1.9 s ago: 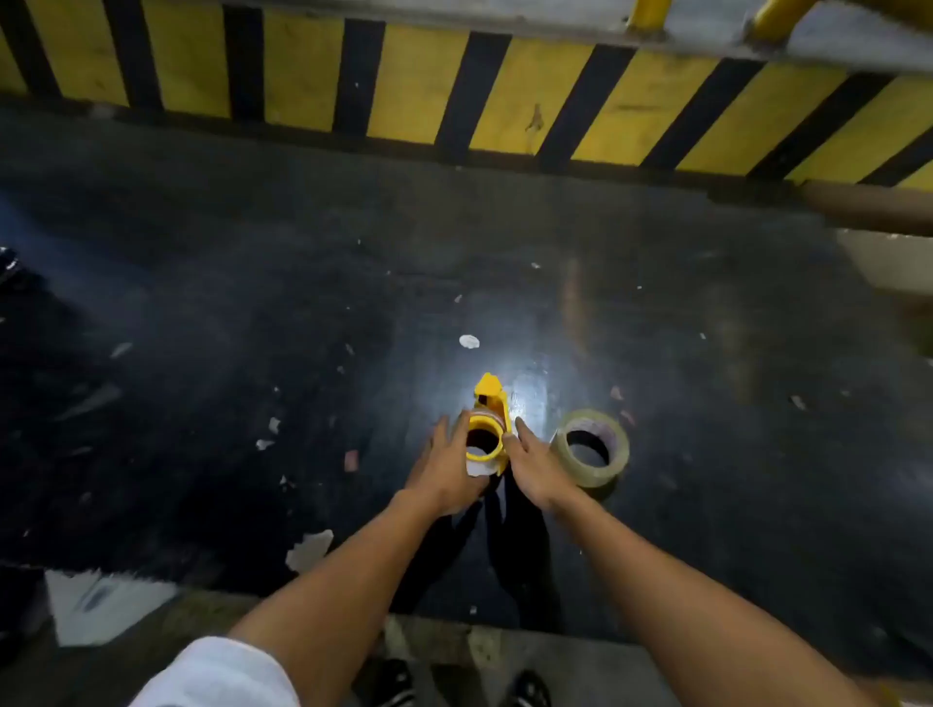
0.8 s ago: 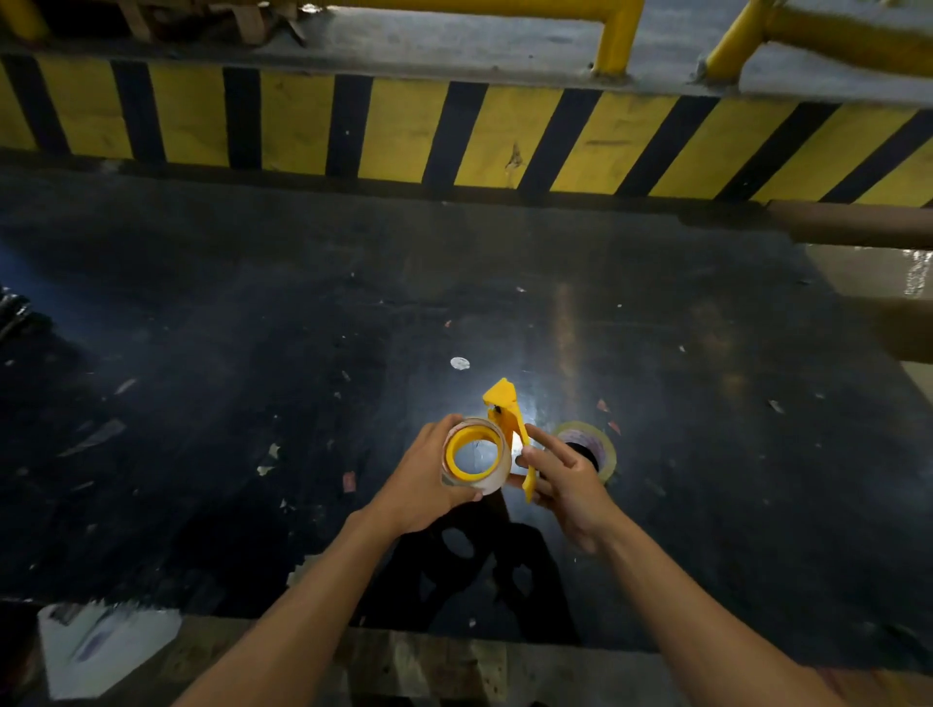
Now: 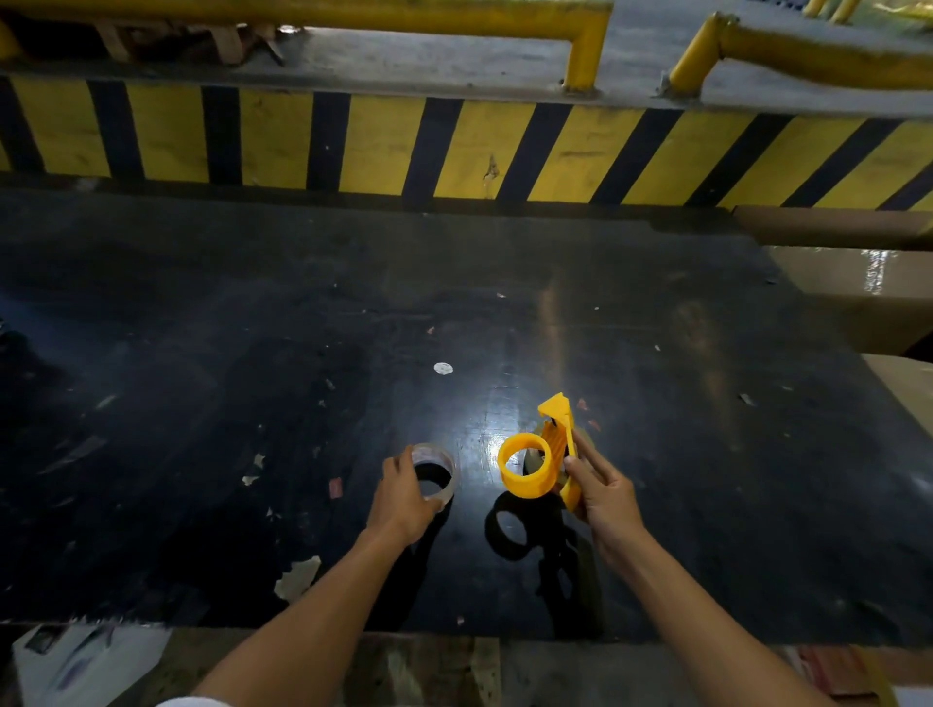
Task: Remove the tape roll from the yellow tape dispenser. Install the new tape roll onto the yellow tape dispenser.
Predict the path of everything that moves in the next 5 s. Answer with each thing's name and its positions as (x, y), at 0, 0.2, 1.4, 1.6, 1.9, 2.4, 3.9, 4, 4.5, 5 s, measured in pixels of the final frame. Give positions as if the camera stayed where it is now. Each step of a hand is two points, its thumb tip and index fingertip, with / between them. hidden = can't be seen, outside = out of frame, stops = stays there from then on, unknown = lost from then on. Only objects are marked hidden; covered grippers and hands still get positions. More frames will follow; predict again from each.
yellow tape dispenser: (550, 452) (556, 454) (659, 479) (627, 466) (597, 442) (586, 418) (627, 394) (623, 397) (615, 409) (587, 421)
full clear tape roll: (539, 456) (539, 456) (601, 427) (597, 419) (585, 420) (585, 431) (647, 408) (642, 412) (646, 432) (638, 468)
left hand: (442, 500)/(407, 444) (437, 507)/(403, 449) (584, 460)/(566, 405) (587, 452)/(561, 397) (582, 444)/(552, 391) (578, 434)/(560, 396) (576, 409)/(544, 370) (579, 413)/(544, 367) (606, 433)/(585, 358) (604, 444)/(572, 390)
right hand: (562, 459)/(568, 432) (571, 462)/(575, 434) (676, 488)/(682, 464) (640, 471)/(646, 448) (605, 451)/(612, 427) (594, 447)/(600, 418) (618, 414)/(638, 374) (612, 416)/(629, 374) (599, 443)/(622, 385) (607, 461)/(608, 399)

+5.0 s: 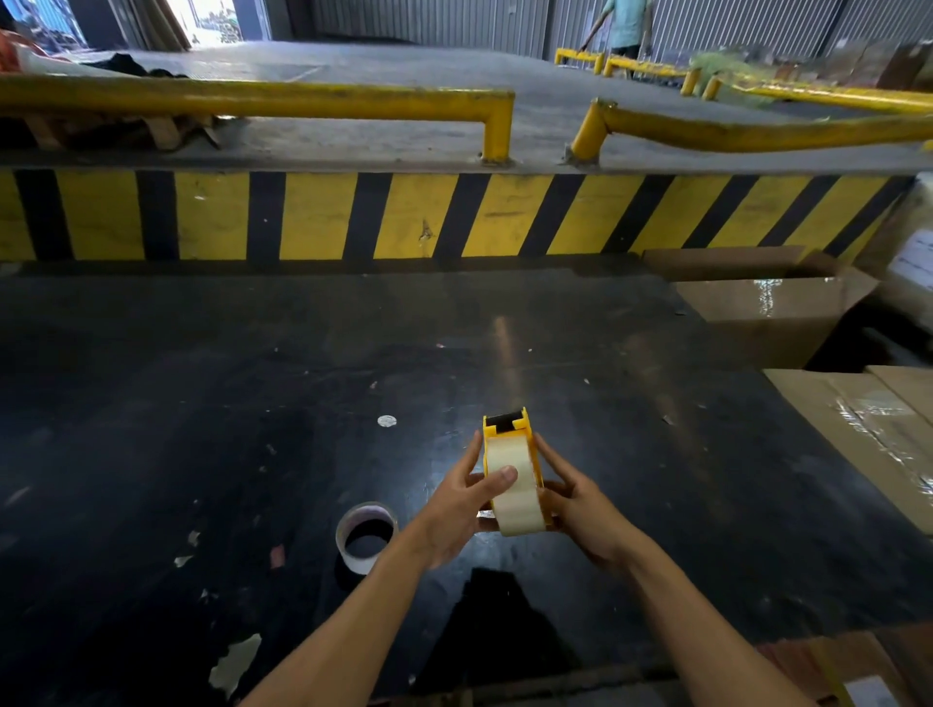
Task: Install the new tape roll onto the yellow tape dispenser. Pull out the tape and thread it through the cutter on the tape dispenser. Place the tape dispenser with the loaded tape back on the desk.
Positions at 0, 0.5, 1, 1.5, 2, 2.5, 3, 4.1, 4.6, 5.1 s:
yellow tape dispenser: (510, 455) (495, 459) (487, 464) (511, 467) (511, 471) (516, 475) (508, 436) (486, 412) (493, 448) (511, 474)
full clear tape roll: (515, 484) (512, 494) (505, 497) (517, 509) (515, 516) (517, 520) (484, 467) (480, 471) hidden hidden
left hand: (523, 473)/(496, 427) (526, 491)/(490, 413) (518, 495)/(482, 415) (526, 511)/(497, 424) (525, 521)/(497, 426) (526, 528)/(499, 432) (476, 450)/(477, 426) (477, 423)/(485, 375) (468, 467)/(482, 422) (490, 490)/(509, 445)
right hand: (533, 490)/(529, 432) (508, 453)/(501, 431) (504, 438)/(503, 440) (528, 403)/(530, 414) (513, 403)/(515, 412) (531, 401)/(525, 412) (530, 450)/(499, 449) (506, 457)/(508, 418) (544, 392)/(522, 411) (524, 399)/(521, 406)

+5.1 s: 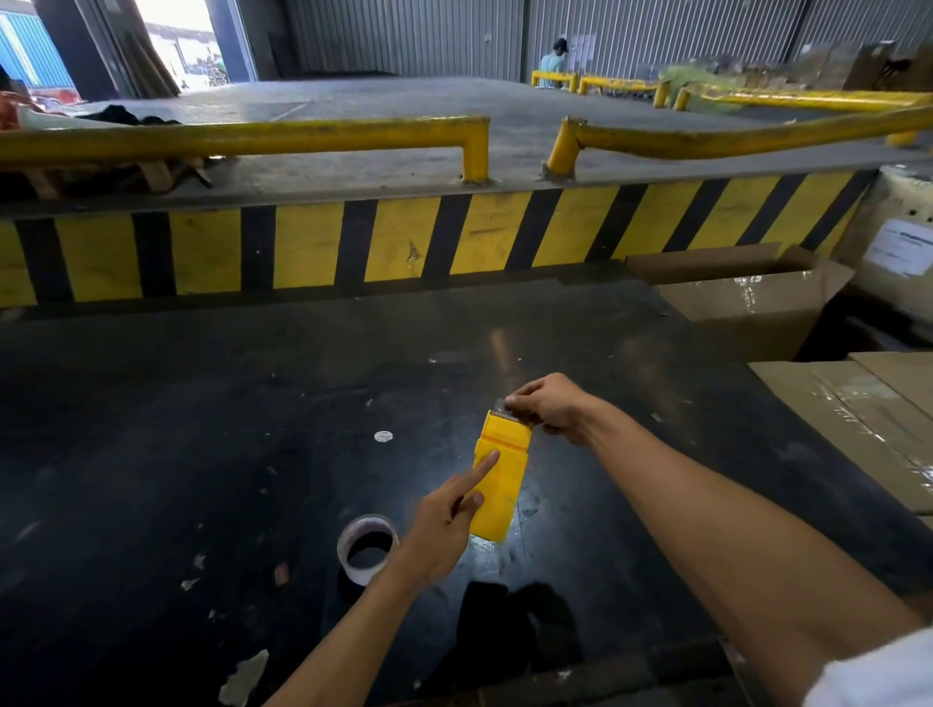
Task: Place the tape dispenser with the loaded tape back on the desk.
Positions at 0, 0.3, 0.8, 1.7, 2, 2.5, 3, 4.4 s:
yellow tape dispenser: (499, 474) (504, 475) (505, 471) (497, 460) (488, 446) (491, 437) (499, 460) (489, 512)
full clear tape roll: hidden hidden hidden (489, 516) (476, 492) (454, 453) (480, 481) (480, 533)
left hand: (480, 491)/(495, 446) (487, 487)/(502, 448) (490, 481)/(502, 442) (483, 460)/(491, 437) (477, 454)/(473, 435) (483, 487)/(476, 447) (478, 483)/(446, 428) (460, 525)/(448, 501)
right hand: (507, 402)/(505, 409) (513, 385)/(512, 393) (509, 376)/(510, 382) (509, 434)/(508, 428) (497, 422)/(486, 401) (478, 448)/(496, 407) (503, 469)/(510, 424) (495, 519)/(500, 480)

